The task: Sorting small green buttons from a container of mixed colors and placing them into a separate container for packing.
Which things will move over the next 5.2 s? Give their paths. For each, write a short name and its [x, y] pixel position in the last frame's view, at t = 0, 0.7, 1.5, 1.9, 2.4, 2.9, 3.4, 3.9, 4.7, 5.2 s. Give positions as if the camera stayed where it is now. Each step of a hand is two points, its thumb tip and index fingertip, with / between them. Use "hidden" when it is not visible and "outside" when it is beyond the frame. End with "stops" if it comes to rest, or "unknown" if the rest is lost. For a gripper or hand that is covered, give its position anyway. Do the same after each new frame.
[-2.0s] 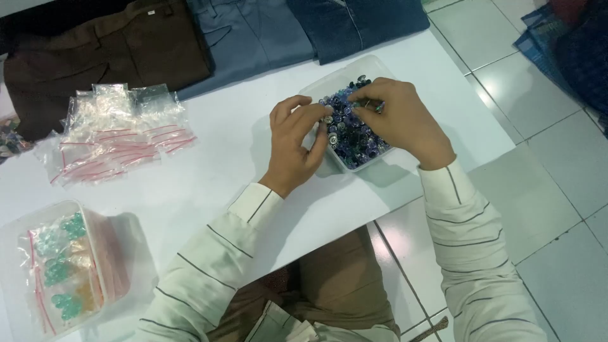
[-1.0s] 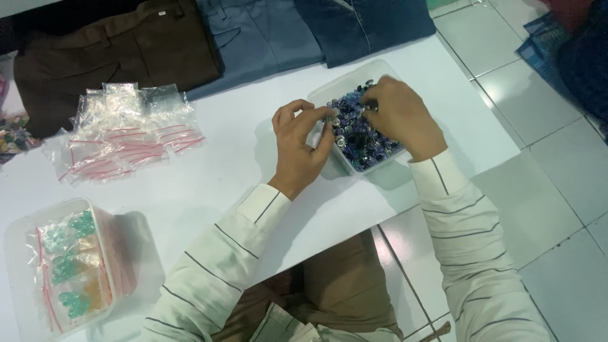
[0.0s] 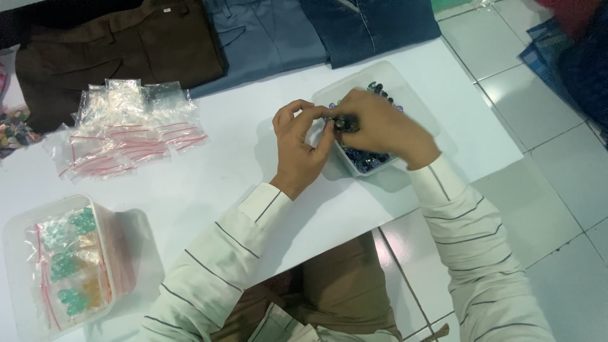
small green buttons: hidden hidden [310, 123] [239, 149] [241, 155] [241, 158] [244, 152] stops
left hand: [328, 121]/[331, 114] [325, 123]/[331, 115] [301, 131]/[306, 121] [233, 156]/[234, 147] [232, 164]/[235, 157] [225, 164]/[231, 155] [343, 125]/[350, 120] [345, 116]/[355, 113] [362, 124]/[375, 112] [366, 109]/[372, 100]
right hand: [337, 136]/[330, 118] [352, 135]/[343, 126] [314, 129]/[301, 115] [249, 153]/[245, 151] [242, 157]/[235, 150] [256, 169]/[250, 152] [388, 109]/[388, 99] [382, 110]/[372, 97] [378, 105]/[373, 96] [374, 103]/[365, 88]

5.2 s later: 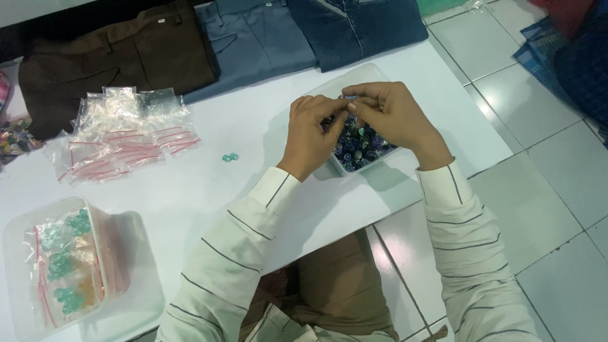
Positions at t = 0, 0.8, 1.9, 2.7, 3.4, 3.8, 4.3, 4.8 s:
small green buttons: [349, 103] [348, 114] [242, 141] [225, 168] hidden hidden hidden hidden
left hand: [345, 114]/[350, 104] [345, 120]/[349, 108] [239, 150]/[239, 139] [224, 177]/[223, 167] [223, 183]/[217, 164] [220, 176]/[215, 163] [225, 178]/[221, 167] [226, 178]/[221, 167]
right hand: [352, 108]/[343, 93] [360, 112]/[353, 104] [246, 144]/[235, 128] [232, 171]/[228, 160] [235, 176]/[229, 160] stops

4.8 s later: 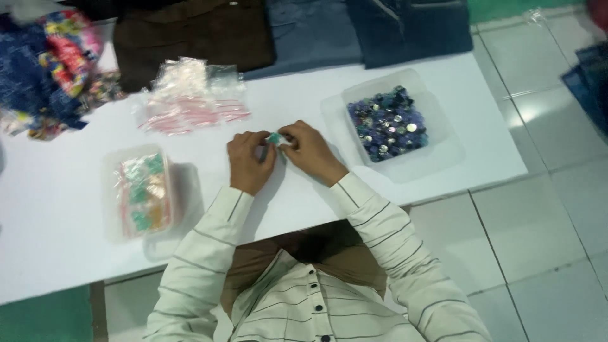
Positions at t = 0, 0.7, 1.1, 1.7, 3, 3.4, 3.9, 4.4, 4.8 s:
left hand: [272, 146]/[270, 136] [356, 126]/[372, 116] [365, 113]/[374, 107] [384, 135]/[392, 133] [399, 123]/[402, 124] [386, 108]/[386, 108] [380, 111]/[380, 112] [389, 92]/[387, 100] [379, 103]/[380, 102]
right hand: [282, 146]/[278, 132] [377, 142]/[364, 144] [419, 118]/[398, 100] [468, 98]/[462, 75] [457, 92]/[441, 82] [428, 100]/[424, 91] [406, 122]/[404, 131] [415, 112]/[409, 112] [434, 90]/[424, 73]

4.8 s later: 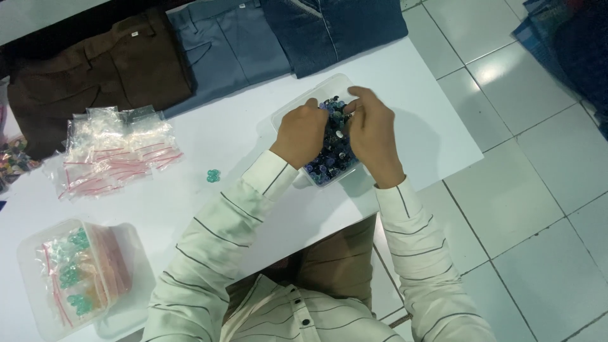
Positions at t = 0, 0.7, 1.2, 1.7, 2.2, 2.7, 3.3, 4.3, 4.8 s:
small green buttons: hidden hidden hidden hidden hidden hidden [299, 135] [211, 192] [211, 192]
left hand: [315, 123]/[317, 121] [345, 127]/[345, 127] [337, 127]/[337, 132] [323, 130]/[336, 117] [321, 130]/[334, 121] [324, 128]/[338, 114] [296, 143]/[304, 121] [210, 199]/[208, 195] [208, 200]/[208, 193]
right hand: [362, 108]/[349, 91] [384, 98]/[372, 80] [385, 97]/[371, 83] [351, 118]/[342, 113] [352, 137]/[349, 143] [349, 128]/[341, 129] [308, 141]/[298, 130] [215, 197]/[212, 189] [215, 195]/[212, 187]

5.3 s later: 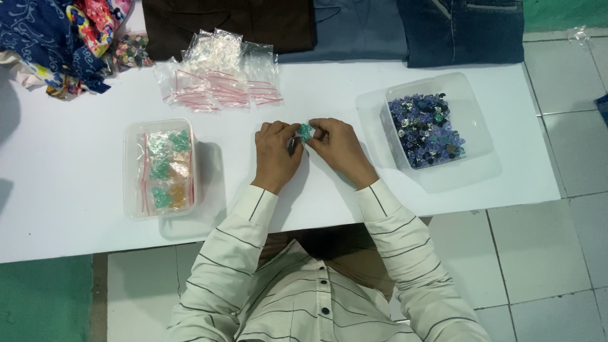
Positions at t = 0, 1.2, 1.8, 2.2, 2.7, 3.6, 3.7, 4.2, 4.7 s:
small green buttons: hidden hidden hidden hidden [443, 106] [418, 108] stops
left hand: [297, 141]/[298, 129] [306, 146]/[304, 147] [414, 133]/[427, 128] [408, 122]/[421, 119] [431, 119]/[442, 105] [414, 111]/[422, 104] stops
right hand: [309, 141]/[311, 125] [324, 155]/[325, 140] [449, 125]/[449, 118] [446, 121]/[443, 115] [440, 111]/[435, 107] [438, 130]/[433, 120] [427, 125]/[420, 112] [443, 123]/[439, 113] [441, 125]/[437, 115]

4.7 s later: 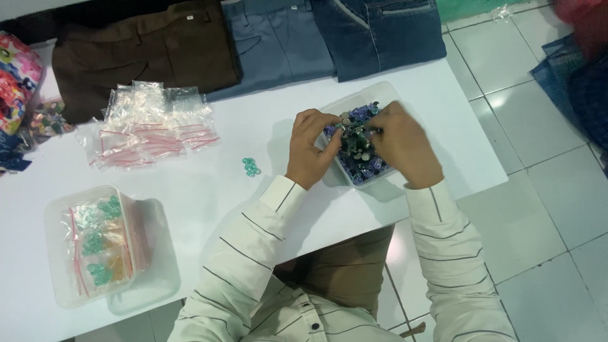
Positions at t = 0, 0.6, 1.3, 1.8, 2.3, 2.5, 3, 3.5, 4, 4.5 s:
small green buttons: [339, 125] [338, 126] [345, 135] [342, 138] [279, 175] [253, 186] hidden hidden hidden hidden
left hand: [339, 129]/[342, 121] [340, 130]/[342, 122] [339, 143]/[341, 133] [339, 145]/[339, 138] [277, 181]/[276, 174] [246, 192]/[245, 184] [252, 191]/[240, 166] [244, 185]/[242, 165] [244, 183]/[241, 167] [244, 179]/[237, 166]
right hand: [373, 135]/[368, 126] [365, 130]/[363, 123] [357, 142]/[362, 137] [351, 141]/[356, 136] [285, 178]/[285, 171] [264, 188]/[265, 182] [257, 189]/[254, 168] [251, 183]/[246, 165] [252, 182]/[247, 166] [247, 173]/[243, 165]

